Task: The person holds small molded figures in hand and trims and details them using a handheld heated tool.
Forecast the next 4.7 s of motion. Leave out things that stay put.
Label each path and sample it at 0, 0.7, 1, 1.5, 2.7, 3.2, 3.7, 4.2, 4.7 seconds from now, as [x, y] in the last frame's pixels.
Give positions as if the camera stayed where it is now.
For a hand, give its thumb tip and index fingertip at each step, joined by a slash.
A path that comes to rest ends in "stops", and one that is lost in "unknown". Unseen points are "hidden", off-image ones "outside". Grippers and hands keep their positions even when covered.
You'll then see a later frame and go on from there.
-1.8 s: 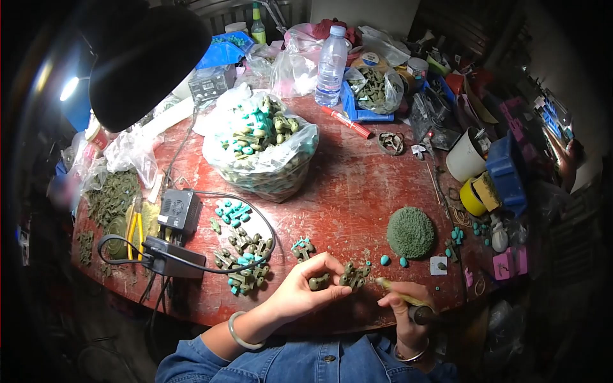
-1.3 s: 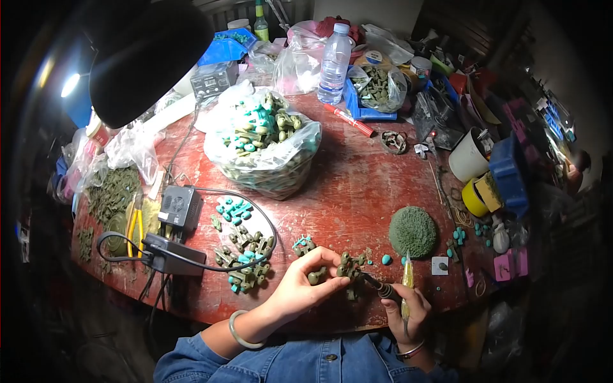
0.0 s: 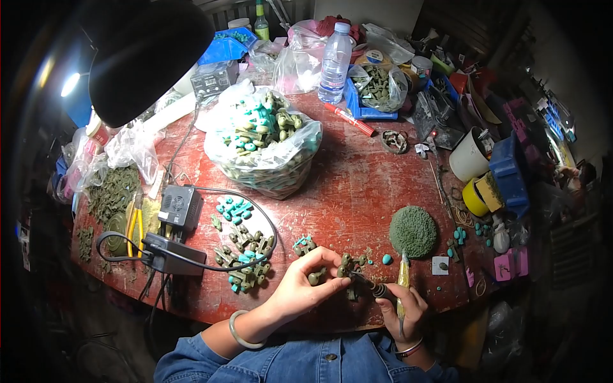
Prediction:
olive green molded figure: [350, 266] [350, 267] [350, 267] [350, 266] [347, 263] [346, 261] [347, 263] [353, 275] [359, 288]
olive green molded figure: [316, 276] [317, 277] [317, 277] [316, 277] [313, 273] [312, 272] [313, 274] [319, 279] [324, 287]
yellow-handled craft knife: [402, 285] [402, 285] [402, 286] [402, 286] [410, 286] [411, 287] [417, 286] [415, 282] [398, 286]
black soldering iron: [378, 289] [378, 289] [378, 289] [378, 289] [387, 286] [388, 288] [396, 292] [437, 307] [422, 300]
left hand: [347, 283]/[340, 269] [347, 284]/[341, 271] [348, 284]/[341, 271] [346, 283]/[341, 269] [344, 278]/[336, 262] [343, 277]/[335, 262] [345, 279]/[335, 263] [347, 294]/[354, 258] [348, 303]/[365, 271]
right hand: [378, 298]/[387, 285] [377, 298]/[387, 286] [377, 298]/[387, 286] [377, 299]/[387, 286] [384, 294]/[397, 283] [384, 295]/[396, 285] [390, 299]/[401, 287] [404, 301]/[406, 274] [384, 290]/[389, 279]

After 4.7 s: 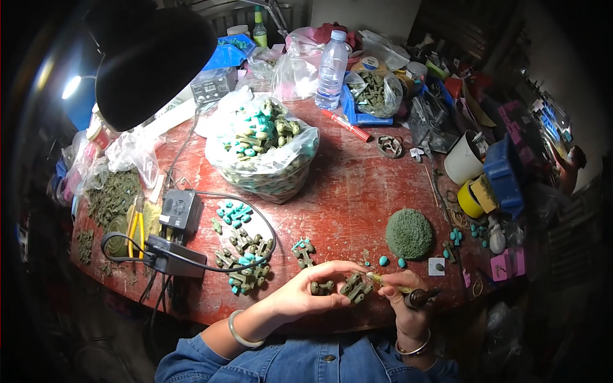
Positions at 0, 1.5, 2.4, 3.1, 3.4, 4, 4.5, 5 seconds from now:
yellow-handled craft knife: [395, 285] [403, 290] [435, 280] [421, 285] [421, 284] [422, 285] [409, 290] [404, 286]
black soldering iron: [418, 299] [422, 308] [412, 282] [394, 287] [394, 287] [396, 288] [440, 311] [431, 307]
right hand: [381, 289]/[385, 278] [399, 289]/[402, 278] [408, 290]/[423, 280] [392, 297]/[407, 286] [391, 297]/[408, 286] [392, 297]/[408, 286] [406, 299]/[407, 283] [399, 293]/[402, 281]

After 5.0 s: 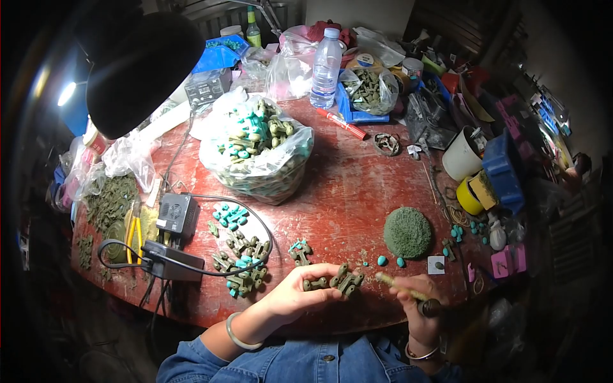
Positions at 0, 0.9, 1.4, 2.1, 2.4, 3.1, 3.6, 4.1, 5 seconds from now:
yellow-handled craft knife: [402, 287] [394, 298] [386, 303] [380, 303] [385, 300] [378, 303] [385, 296] [383, 303] [383, 303]
black soldering iron: [430, 308] [424, 318] [414, 321] [405, 321] [412, 319] [400, 322] [407, 317] [406, 330] [405, 329]
right hand: [397, 294]/[400, 282] [387, 304]/[389, 292] [383, 309]/[385, 296] [373, 310]/[375, 296] stops

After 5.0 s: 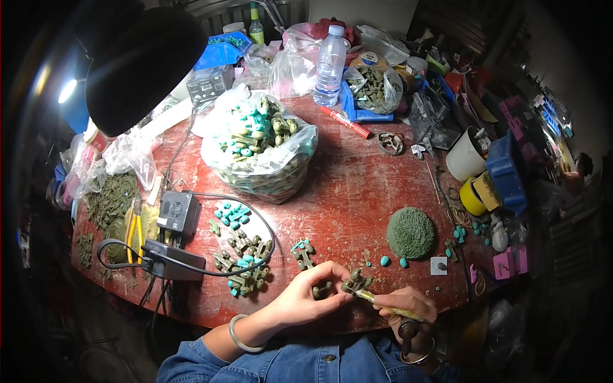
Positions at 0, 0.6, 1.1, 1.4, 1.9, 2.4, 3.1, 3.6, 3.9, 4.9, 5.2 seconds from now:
olive green molded figure: [355, 282] [355, 283] [355, 283] [355, 283] [355, 283] [355, 282] [354, 281] [348, 272] stops
olive green molded figure: [321, 288] [320, 287] [320, 287] [320, 287] [320, 287] [319, 287] [319, 286] [313, 280] stops
yellow-handled craft knife: [386, 304] [383, 304] [388, 300] [393, 300] [391, 301] [399, 296] [388, 303] [414, 279] [409, 282] stops
black soldering iron: [408, 330] [407, 327] [411, 323] [418, 322] [417, 323] [426, 318] [416, 324] [393, 299] [382, 291] stops
right hand: [378, 310]/[380, 297] [376, 311]/[377, 299] [378, 309]/[380, 295] [384, 305]/[386, 292] [383, 306]/[385, 295] [393, 300]/[397, 288] [381, 308]/[386, 295] [388, 302]/[404, 283] [382, 302]/[395, 290] stops

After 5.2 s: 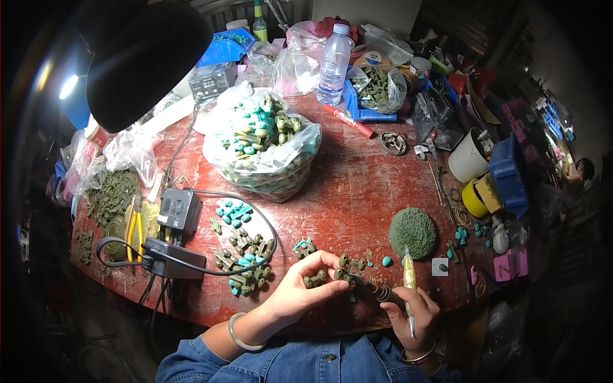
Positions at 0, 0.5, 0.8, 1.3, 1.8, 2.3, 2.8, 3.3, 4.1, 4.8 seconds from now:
yellow-handled craft knife: [409, 284] [408, 284] [408, 284] [409, 285] [417, 283] [416, 283] [418, 282] [401, 299] [391, 288] [392, 292]
black soldering iron: [382, 293] [381, 293] [381, 294] [382, 293] [394, 287] [393, 287] [395, 286] [436, 325] [426, 311] [425, 313]
right hand: [381, 303]/[396, 293] [380, 302]/[393, 292] [380, 303]/[393, 292] [381, 303]/[396, 293] [391, 296]/[405, 286] [389, 296]/[403, 286] [391, 295]/[405, 285] [407, 312]/[404, 297] [391, 298]/[392, 287] [394, 297]/[394, 287]

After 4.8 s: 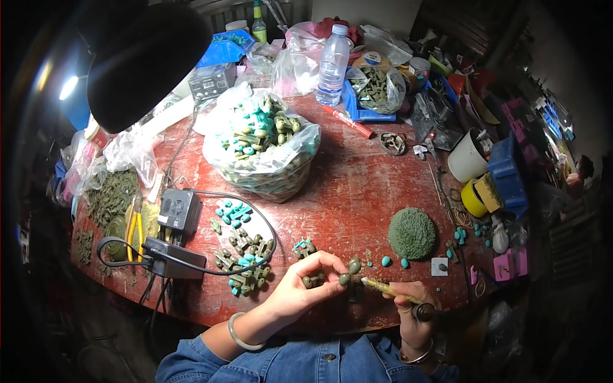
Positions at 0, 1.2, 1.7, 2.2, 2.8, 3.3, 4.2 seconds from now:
yellow-handled craft knife: [391, 291] [384, 298] [380, 299] [378, 301] [385, 290] [400, 282] [386, 296]
black soldering iron: [424, 312] [421, 322] [414, 324] [406, 329] [419, 313] [427, 314] [414, 328]
right hand: [393, 296]/[393, 287] [391, 305]/[393, 291] [385, 306]/[386, 296] [381, 312]/[379, 298] [390, 299]/[391, 288] [403, 290]/[406, 279] [385, 307]/[387, 297]

